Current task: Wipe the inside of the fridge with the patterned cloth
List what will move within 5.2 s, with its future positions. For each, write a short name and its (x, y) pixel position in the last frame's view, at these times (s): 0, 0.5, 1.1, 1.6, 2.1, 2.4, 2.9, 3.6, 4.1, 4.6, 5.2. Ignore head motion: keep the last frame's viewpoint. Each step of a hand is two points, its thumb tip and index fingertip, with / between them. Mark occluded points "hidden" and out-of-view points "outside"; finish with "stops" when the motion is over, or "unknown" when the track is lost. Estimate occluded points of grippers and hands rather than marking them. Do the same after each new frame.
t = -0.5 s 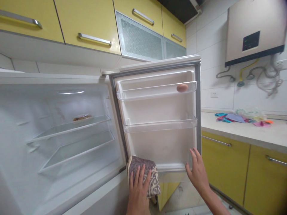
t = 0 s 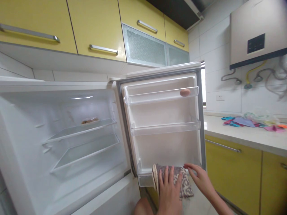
patterned brown cloth: (173, 180) (159, 181) (150, 181) (167, 182) (178, 183) (172, 185) (148, 182) (173, 181) (176, 179) (155, 179) (183, 178)
left hand: (183, 196)/(181, 173) (164, 183)/(166, 172) (149, 193)/(156, 171) (176, 194)/(172, 171) (184, 192)/(183, 173) (173, 191)/(177, 175) (140, 188)/(154, 173) (185, 200)/(180, 172) (140, 178)/(142, 174) stops
right hand: (188, 169)/(184, 166) (187, 171)/(183, 170) (194, 178)/(191, 172) (197, 180)/(191, 172) (196, 183)/(192, 173) (196, 184)/(193, 176) (197, 182)/(193, 174) (181, 173)/(174, 163) (179, 185)/(174, 173) (150, 185)/(149, 174) (180, 186)/(175, 175)

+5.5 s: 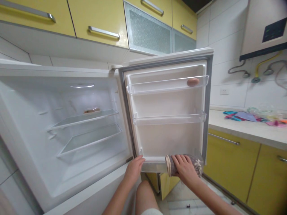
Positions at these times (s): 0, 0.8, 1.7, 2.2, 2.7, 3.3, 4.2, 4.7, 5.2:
patterned brown cloth: (183, 166) (157, 167) (183, 166) (157, 152) (166, 154) (177, 157) (157, 164) (171, 165) (185, 165)
left hand: (141, 164)/(146, 161) (140, 164)/(145, 155) (139, 172)/(145, 160) (140, 173)/(145, 160) (139, 175)/(144, 160) stops
right hand: (181, 171)/(175, 160) (148, 169)/(145, 158) (180, 167)/(175, 158) (153, 149)/(154, 152) unknown

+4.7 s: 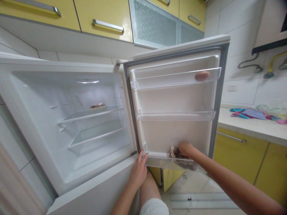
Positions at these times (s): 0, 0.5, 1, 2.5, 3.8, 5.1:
patterned brown cloth: (174, 158) (188, 159) (161, 158) (165, 162) (153, 126) (167, 135)

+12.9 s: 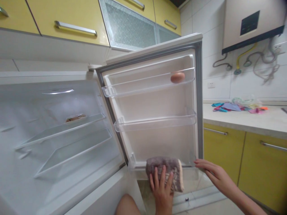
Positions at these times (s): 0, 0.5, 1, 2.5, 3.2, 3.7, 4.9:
patterned brown cloth: (165, 173) (192, 178) (181, 175) (128, 126) (174, 123) (138, 126) (124, 135)
left hand: (171, 185)/(169, 175) (197, 190)/(200, 184) (183, 187)/(188, 183) (141, 135)/(133, 123) (182, 135)/(183, 122) (149, 138)/(142, 123) (124, 130)/(124, 129)
right hand: (203, 169)/(195, 168) (203, 168)/(194, 163) (202, 169)/(194, 166) (198, 124)/(193, 115) (203, 125)/(198, 113) (202, 126)/(196, 115) (199, 127)/(194, 115)

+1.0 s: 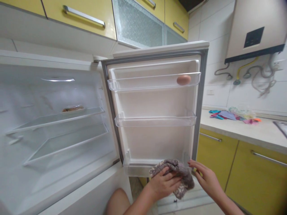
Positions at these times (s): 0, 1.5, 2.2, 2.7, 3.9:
patterned brown cloth: (174, 176) (129, 122) (174, 123) (139, 123) (123, 131)
left hand: (175, 187)/(180, 184) (141, 132)/(134, 119) (180, 136)/(183, 123) (148, 136)/(143, 120) (124, 126)/(123, 125)
right hand: (195, 171)/(188, 168) (198, 127)/(194, 118) (203, 128)/(199, 117) (202, 130)/(197, 118) (198, 130)/(195, 118)

